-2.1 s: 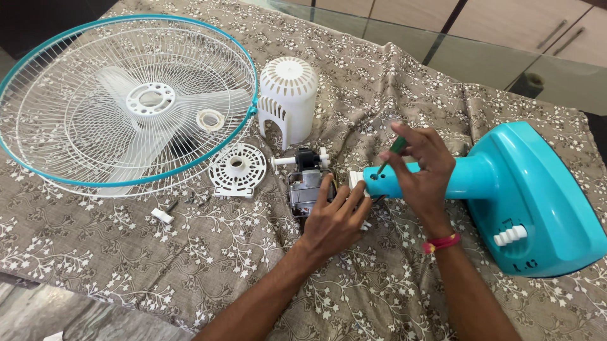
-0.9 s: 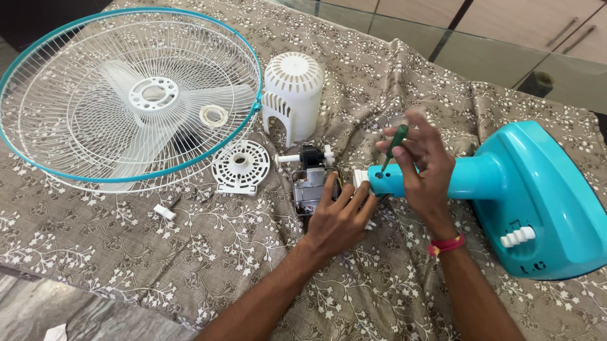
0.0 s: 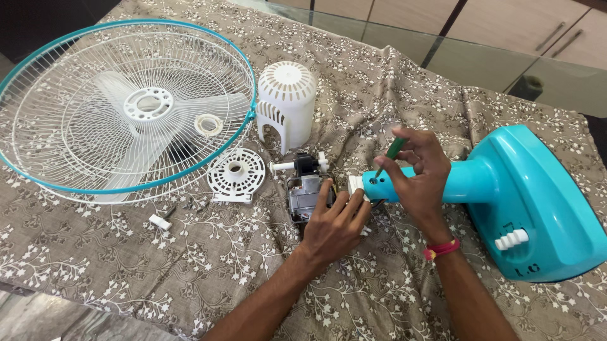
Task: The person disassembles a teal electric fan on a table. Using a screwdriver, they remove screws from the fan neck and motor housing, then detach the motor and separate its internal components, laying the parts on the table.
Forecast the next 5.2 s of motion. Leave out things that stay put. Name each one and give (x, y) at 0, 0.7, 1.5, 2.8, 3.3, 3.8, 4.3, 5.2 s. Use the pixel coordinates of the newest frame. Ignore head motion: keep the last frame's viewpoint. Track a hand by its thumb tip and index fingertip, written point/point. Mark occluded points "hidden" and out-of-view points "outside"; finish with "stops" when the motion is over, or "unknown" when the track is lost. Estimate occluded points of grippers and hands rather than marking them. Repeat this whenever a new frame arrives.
green-handled screwdriver: (389, 157) (387, 151) (383, 153) (381, 159) (382, 158) (383, 159) (382, 159) (417, 157)
right hand: (379, 155)/(395, 129) (386, 156)/(396, 121) (379, 154)/(388, 125) (368, 166)/(384, 134) (370, 163)/(382, 132) (374, 162)/(386, 134) (370, 166)/(380, 137) (398, 156)/(395, 146)

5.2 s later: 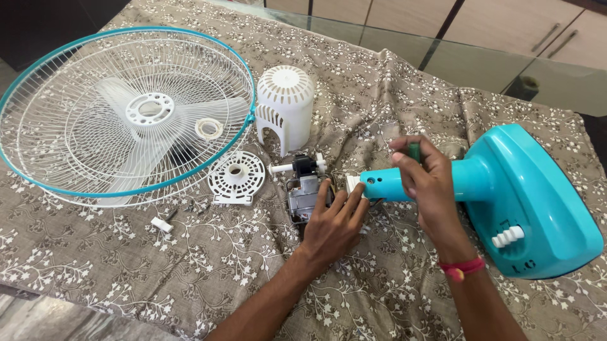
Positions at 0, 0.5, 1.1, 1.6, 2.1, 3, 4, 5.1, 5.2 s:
green-handled screwdriver: (414, 157) (401, 238) (390, 228) (380, 225) (381, 227) (380, 227) hidden (370, 247) (370, 247)
long metal bolt: (370, 180) (370, 180) (370, 180) (370, 180) (370, 180) (373, 178) (371, 167) (380, 177) (382, 185)
left hand: (358, 209)/(361, 196) (352, 214)/(362, 192) (352, 213)/(363, 190) (355, 213)/(365, 190) (363, 213)/(364, 189) (377, 193)/(370, 175) (363, 159)/(355, 161) (372, 163)/(367, 168) (377, 175)/(370, 172)
right hand: (396, 157)/(393, 147) (398, 205)/(395, 206) (393, 195)/(394, 203) (387, 191)/(383, 197) (383, 190)/(384, 200) (385, 191)/(381, 197) (366, 211)/(368, 225) (372, 218)/(377, 214) (372, 221)/(378, 215)

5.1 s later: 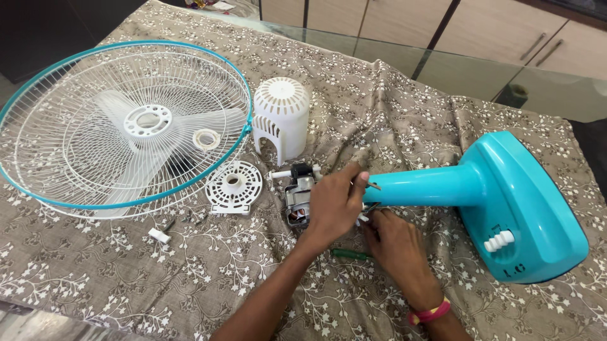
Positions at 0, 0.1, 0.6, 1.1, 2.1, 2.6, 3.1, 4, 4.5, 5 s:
long metal bolt: (374, 187) (376, 195) (367, 208) (375, 207) (381, 205) stops
left hand: (366, 173)/(361, 178) (371, 185)/(364, 182) (360, 198)/(364, 192) (366, 204)/(371, 202) (365, 208)/(371, 203) (359, 213)/(374, 200) (367, 209)/(377, 202) stops
right hand: (367, 226)/(372, 222) (367, 230)/(373, 224) (387, 212)/(382, 204) (384, 213)/(386, 202) (387, 210)/(387, 198) (389, 209)/(389, 195) (390, 207)/(384, 207) (400, 203)/(385, 210) (398, 204)/(383, 212) (404, 208)/(387, 209)

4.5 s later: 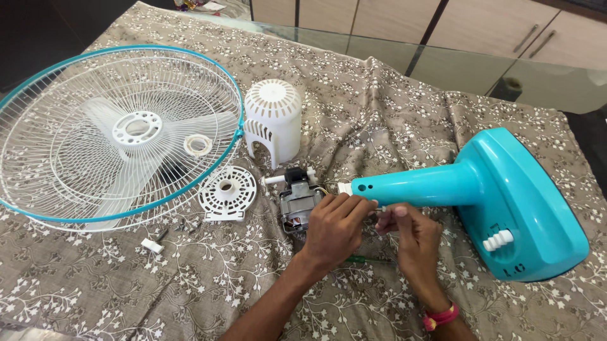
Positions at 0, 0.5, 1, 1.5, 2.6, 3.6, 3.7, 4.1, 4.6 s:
long metal bolt: (379, 210) (378, 209) (378, 209) (380, 208) (377, 208) (356, 204) hidden hidden hidden
left hand: (360, 213)/(372, 205) (360, 209)/(370, 203) (359, 211)/(371, 203) (359, 210)/(370, 205) (357, 213)/(369, 203) (351, 208)/(351, 204) (316, 216)/(314, 214) (174, 237)/(174, 239) (187, 239)/(177, 241)
right hand: (396, 204)/(381, 213) (402, 208)/(385, 210) (415, 207)/(386, 217) (410, 208)/(385, 223) (407, 209)/(380, 226) (375, 214)/(363, 231) (373, 216)/(364, 233) (373, 220)/(364, 233) (366, 221)/(360, 234)

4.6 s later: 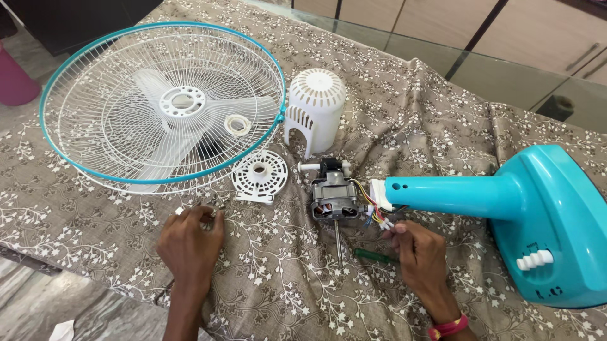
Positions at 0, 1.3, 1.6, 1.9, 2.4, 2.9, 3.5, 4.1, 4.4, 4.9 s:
left hand: (218, 215)/(209, 215) (227, 219)/(230, 211) (227, 217)/(228, 208) (258, 208)/(253, 199) (385, 227)/(383, 214) (393, 225)/(385, 195) (377, 222)/(383, 196) (378, 222)/(382, 194) (370, 221)/(380, 197) (377, 220)/(385, 206)
right hand: (398, 222)/(388, 234) (395, 221)/(385, 235) (395, 222)/(384, 235) (398, 222)/(386, 220) (402, 221)/(400, 210) (403, 218)/(414, 198) (399, 217)/(418, 187) (396, 223)/(418, 185) (408, 214)/(459, 191) (474, 198)/(468, 193)

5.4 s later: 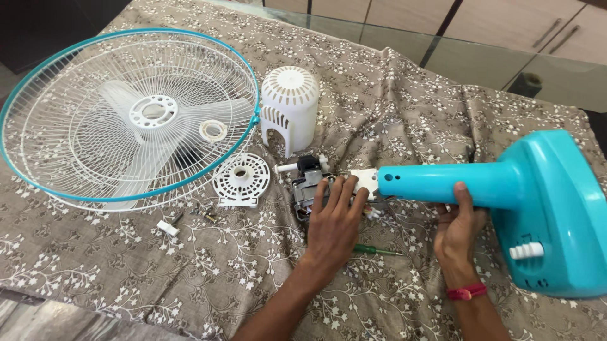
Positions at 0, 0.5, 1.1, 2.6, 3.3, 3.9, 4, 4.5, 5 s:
teal fan base with neck: (527, 202) (521, 206) (503, 191) (500, 196) stops
left hand: (348, 212)/(361, 190) (346, 208)/(355, 182) (351, 202)/(352, 179) (352, 199)/(359, 187) (304, 178)/(279, 174) (325, 178)/(291, 171) (329, 181)/(291, 169) (335, 182)/(292, 158) (300, 165)/(295, 158)
right hand: (460, 187)/(470, 178) (446, 185)/(473, 175) (452, 180)/(445, 175) (384, 187)/(381, 178) (359, 203)/(361, 179) (379, 190)/(374, 184) (381, 186)/(375, 179) (392, 186)/(396, 188) (350, 257)/(353, 240)

